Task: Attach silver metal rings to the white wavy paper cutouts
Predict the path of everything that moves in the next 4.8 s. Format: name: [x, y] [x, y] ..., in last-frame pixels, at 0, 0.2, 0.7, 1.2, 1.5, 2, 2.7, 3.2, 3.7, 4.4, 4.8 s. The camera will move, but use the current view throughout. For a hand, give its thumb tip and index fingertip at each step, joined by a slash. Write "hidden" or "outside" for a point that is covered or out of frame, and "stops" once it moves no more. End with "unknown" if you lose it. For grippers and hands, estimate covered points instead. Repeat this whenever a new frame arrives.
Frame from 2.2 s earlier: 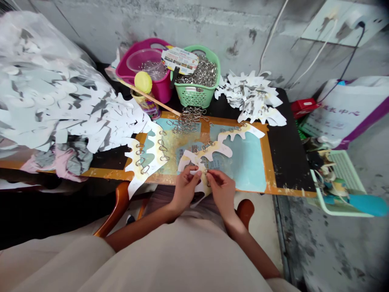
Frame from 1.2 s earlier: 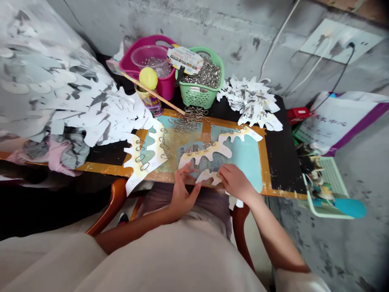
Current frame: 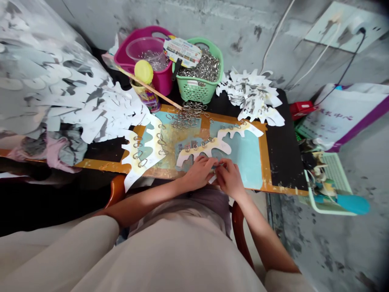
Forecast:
left hand: [211, 173]/[218, 165] [212, 172]/[218, 166] [212, 172]/[215, 176] [212, 172]/[215, 176] [211, 174]/[217, 177] [210, 174]/[215, 174] [211, 173]/[216, 175] [211, 172]/[224, 171] [208, 176]/[212, 177] stops
right hand: [219, 173]/[215, 172] [218, 174]/[215, 173] [222, 178]/[218, 172] [221, 178]/[216, 178] [223, 181]/[217, 179] [222, 181]/[220, 169] [221, 183]/[221, 173] [217, 185]/[213, 177] stops

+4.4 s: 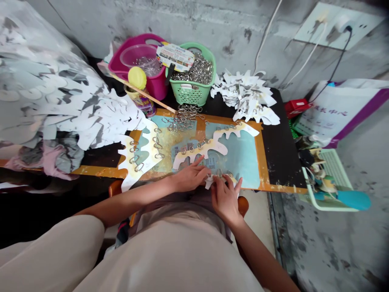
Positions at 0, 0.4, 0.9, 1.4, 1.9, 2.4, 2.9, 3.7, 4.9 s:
white wavy paper cutout with metal rings: [213, 179] [213, 179] [211, 179] [211, 179] [208, 180] [204, 166] [202, 166] [200, 161] [199, 163]
left hand: [206, 177]/[211, 176] [203, 177]/[209, 177] [203, 187]/[208, 184] [203, 189]/[210, 181] [202, 189]/[208, 182] [199, 171]/[191, 153] [208, 170]/[200, 175] [203, 164]/[206, 163] [195, 157]/[193, 161]
right hand: [215, 187]/[212, 177] [213, 188]/[210, 179] [213, 188]/[209, 183] [212, 189]/[208, 181] [214, 177]/[213, 175] [213, 171]/[214, 170] [214, 166]/[210, 165] [208, 158]/[215, 150] [203, 158]/[208, 167]

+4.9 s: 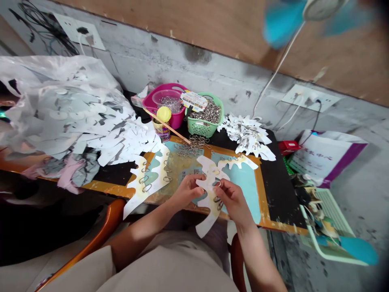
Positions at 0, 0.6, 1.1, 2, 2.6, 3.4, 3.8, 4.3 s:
white wavy paper cutout with metal rings: [210, 191] [209, 185] [204, 182] [205, 190] [209, 187] [208, 196] [207, 191] [212, 201]
left hand: [210, 186]/[204, 189] [208, 176]/[196, 192] [197, 177]/[199, 184] [207, 185]/[204, 190] [211, 205]/[207, 193] [209, 194]/[198, 198] [212, 195]/[203, 196] [214, 219]/[209, 198]
right hand: [214, 187]/[217, 195] [217, 182]/[209, 193] [210, 185]/[210, 194] [210, 180]/[214, 193] [213, 175]/[212, 187] [215, 193]/[213, 191] [215, 195]/[212, 191] [221, 198]/[219, 202]

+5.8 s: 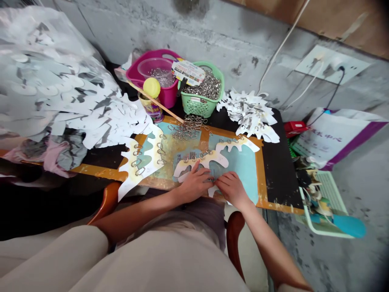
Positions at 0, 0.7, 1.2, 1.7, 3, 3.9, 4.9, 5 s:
right hand: [217, 184]/[214, 185] [224, 191]/[217, 180] [220, 191]/[217, 178] [219, 195]/[212, 189] [218, 196]/[214, 186] [218, 196]/[212, 186] [218, 194]/[214, 186] [219, 192]/[214, 187]

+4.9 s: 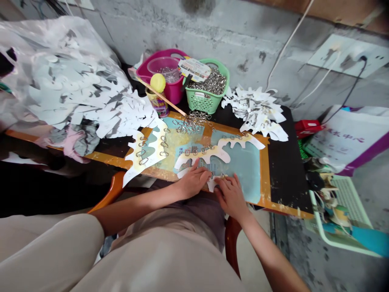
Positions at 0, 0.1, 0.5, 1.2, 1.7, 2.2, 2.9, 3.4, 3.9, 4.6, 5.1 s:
white wavy paper cutout with metal rings: [212, 182] [212, 183] [211, 185] [211, 183] [209, 182] [210, 188] [200, 170] [200, 186] [201, 169] stops
silver metal ring: hidden hidden hidden hidden hidden hidden hidden [210, 193] [209, 160] [217, 164] [208, 165]
left hand: [206, 178]/[210, 178] [206, 178]/[210, 178] [210, 179]/[210, 181] [204, 185]/[208, 186] [202, 188]/[209, 185] [214, 184]/[207, 188] [203, 166]/[194, 178] [197, 180]/[198, 190] [203, 175]/[200, 179] [203, 171]/[198, 177] [203, 170]/[200, 175]
right hand: [217, 188]/[213, 180] [218, 187]/[213, 181] [216, 182]/[214, 179] [216, 187]/[212, 183] [214, 179]/[215, 179] [215, 184]/[219, 192] [206, 171]/[207, 178] [202, 170]/[200, 184] [220, 156]/[205, 163] [217, 165]/[218, 161] [212, 165]/[212, 163]

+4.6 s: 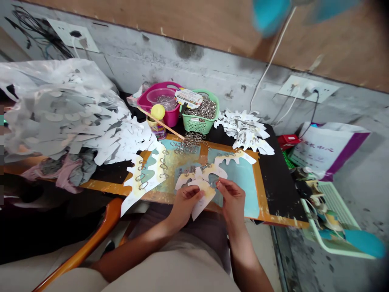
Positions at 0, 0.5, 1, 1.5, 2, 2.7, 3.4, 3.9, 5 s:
white wavy paper cutout with metal rings: [205, 191] [204, 190] [204, 190] [220, 206] [221, 211] [222, 209] [223, 208] [223, 210] [226, 210]
silver metal ring: [218, 183] [209, 185] [208, 188] hidden hidden hidden hidden hidden hidden
right hand: [218, 184]/[219, 180] [213, 185]/[213, 182] [211, 189]/[209, 188] [223, 197]/[221, 200] [225, 204]/[222, 206] [225, 200]/[220, 200] [232, 203]/[226, 200] [231, 205]/[222, 202] [231, 210]/[228, 199]

